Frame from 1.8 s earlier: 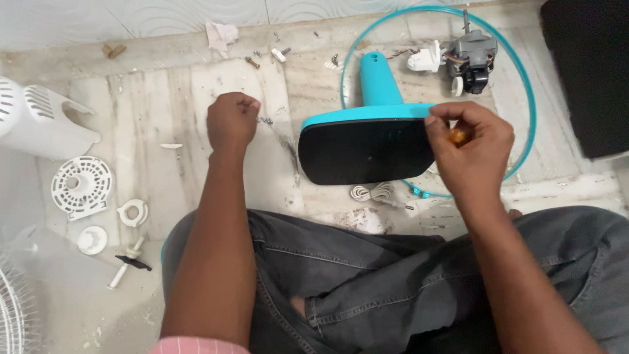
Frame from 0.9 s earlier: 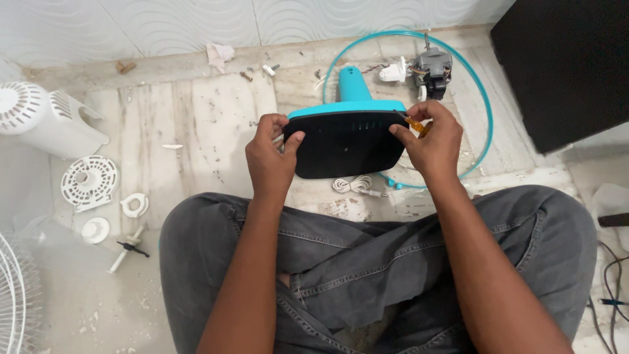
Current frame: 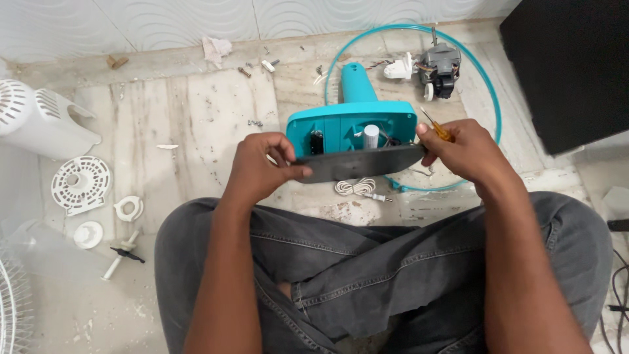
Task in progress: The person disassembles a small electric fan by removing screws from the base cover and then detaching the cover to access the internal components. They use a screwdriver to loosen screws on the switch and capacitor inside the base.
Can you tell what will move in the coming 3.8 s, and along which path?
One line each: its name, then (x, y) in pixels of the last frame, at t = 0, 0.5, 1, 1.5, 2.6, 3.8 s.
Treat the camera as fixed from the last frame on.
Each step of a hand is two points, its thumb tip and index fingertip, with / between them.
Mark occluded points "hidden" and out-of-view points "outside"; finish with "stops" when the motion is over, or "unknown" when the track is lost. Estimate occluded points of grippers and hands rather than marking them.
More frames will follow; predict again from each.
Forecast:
black vented base cover: (359, 163) (379, 180) (430, 174) (450, 175) (525, 98) (459, 128)
yellow-handled screwdriver: (438, 129) (460, 132) (524, 107) (523, 107) outside (482, 160)
left hand: (309, 174)/(289, 164) (322, 221)/(311, 199) (366, 234)/(358, 219) (366, 184)/(361, 175) (408, 165)/(403, 145) (326, 125)/(322, 116)
right hand: (415, 129)/(425, 159) (430, 142)/(443, 159) (475, 113)/(487, 130) (495, 128)/(498, 119) (613, 99)/outside (459, 154)/(460, 157)

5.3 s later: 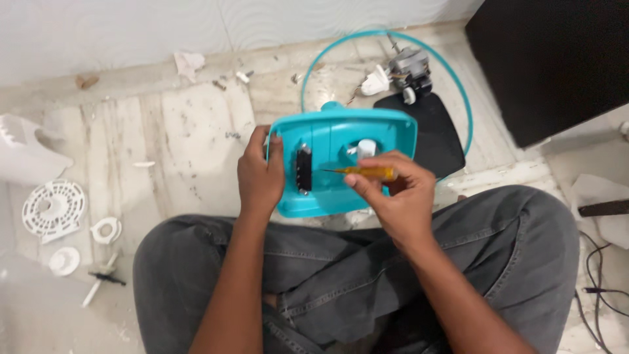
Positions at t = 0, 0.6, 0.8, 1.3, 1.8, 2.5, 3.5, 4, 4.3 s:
teal fan base: (341, 157) (348, 152) (343, 158) (329, 146) (336, 146) (337, 147) (344, 144) stops
yellow-handled screwdriver: (362, 172) (346, 167) (355, 166) (327, 173) (318, 178) (320, 181) (322, 173) stops
left hand: (278, 134)/(278, 135) (306, 144)/(284, 151) (305, 145)/(284, 155) (284, 145)/(268, 123) (299, 156)/(289, 134) (299, 155)/(289, 134) (304, 157)/(296, 132) stops
right hand: (352, 177)/(359, 163) (342, 173)/(349, 158) (353, 162)/(357, 162) (331, 183)/(326, 178) (322, 187)/(322, 184) (320, 188)/(323, 180) (328, 172)/(319, 185) (322, 177)/(328, 181) (320, 180)/(321, 167)

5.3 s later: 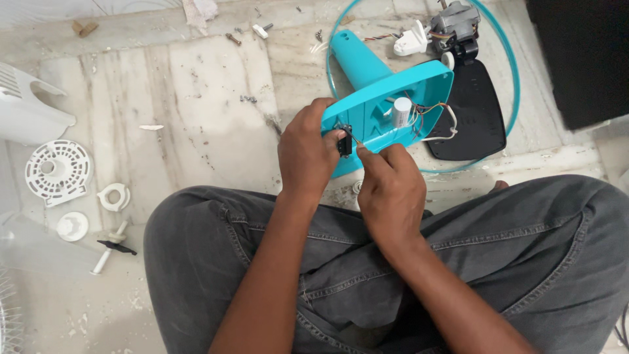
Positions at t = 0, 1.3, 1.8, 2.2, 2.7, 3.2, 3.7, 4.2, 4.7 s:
right hand: (368, 163)/(361, 147) (356, 153)/(378, 134) (366, 160)/(365, 148) (364, 157)/(367, 152) (365, 155)/(366, 147) (353, 156)/(369, 147) (366, 152)/(372, 144) (364, 158)/(377, 135) (374, 158)/(373, 146)

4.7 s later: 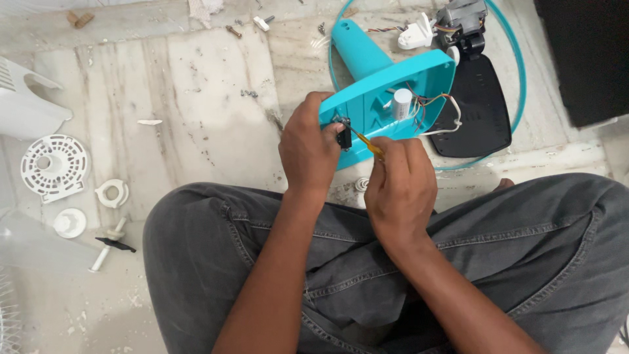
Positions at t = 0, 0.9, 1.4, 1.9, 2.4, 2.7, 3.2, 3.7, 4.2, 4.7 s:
left hand: (340, 123)/(329, 100) (341, 124)/(332, 100) (341, 124)/(332, 100) (342, 124)/(332, 98) (342, 123)/(333, 99) (342, 123)/(332, 98) (341, 122)/(329, 97) (341, 119)/(315, 93) (341, 122)/(341, 115) (338, 120)/(332, 117)
right hand: (377, 155)/(377, 142) (363, 153)/(372, 142) (356, 158)/(371, 132) (369, 152)/(369, 137) (359, 152)/(374, 136) (371, 151)/(377, 136) (373, 161)/(370, 155) stops

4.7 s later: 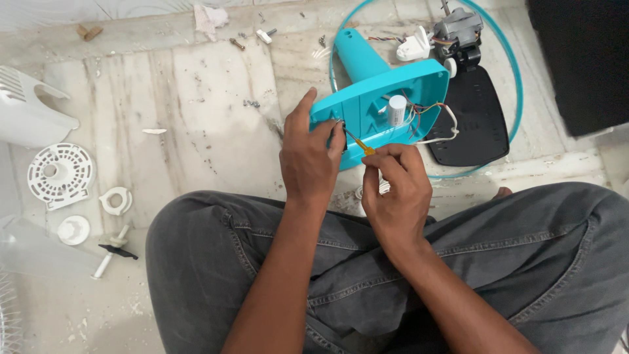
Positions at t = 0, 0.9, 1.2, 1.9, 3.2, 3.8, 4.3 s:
yellow-handled screwdriver: (367, 149) (363, 150) (363, 151) (367, 149) (360, 173) stops
left hand: (339, 127)/(334, 124) (226, 125)/(218, 126) (211, 124)/(205, 121) (218, 123)/(211, 112) (336, 154)/(317, 135) (335, 155)/(316, 139) (334, 155)/(317, 144)
right hand: (371, 164)/(368, 158) (370, 165)/(366, 157) (370, 165)/(365, 157) (371, 158)/(371, 152) (365, 181)/(367, 183) (363, 178)/(362, 195) (361, 183)/(366, 191)

